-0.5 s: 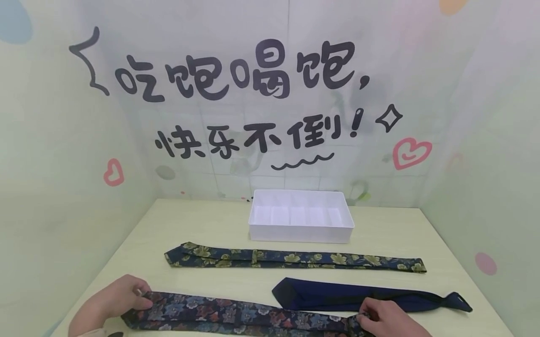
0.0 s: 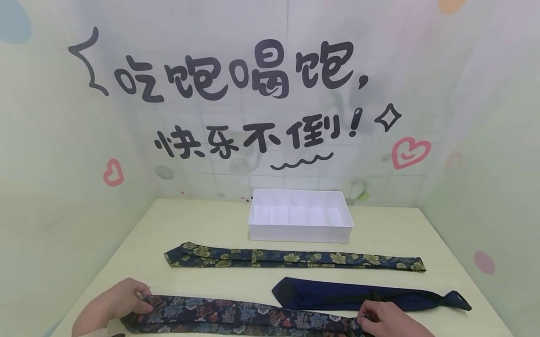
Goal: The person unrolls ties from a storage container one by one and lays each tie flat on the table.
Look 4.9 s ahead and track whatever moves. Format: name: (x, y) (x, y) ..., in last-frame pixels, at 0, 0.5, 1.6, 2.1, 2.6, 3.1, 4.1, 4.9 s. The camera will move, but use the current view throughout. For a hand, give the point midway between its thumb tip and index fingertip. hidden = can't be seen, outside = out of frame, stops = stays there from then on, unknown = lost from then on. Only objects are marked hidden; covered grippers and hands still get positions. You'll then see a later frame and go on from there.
dark tie with red and blue floral pattern: (248, 318) (248, 320) (249, 320) (250, 326) (250, 327) (251, 327) stops
left hand: (145, 306) (143, 307) (255, 290) (270, 316) stops
right hand: (350, 320) (352, 324) (340, 326) (336, 332) (335, 333) (336, 332) (386, 330) (366, 319)

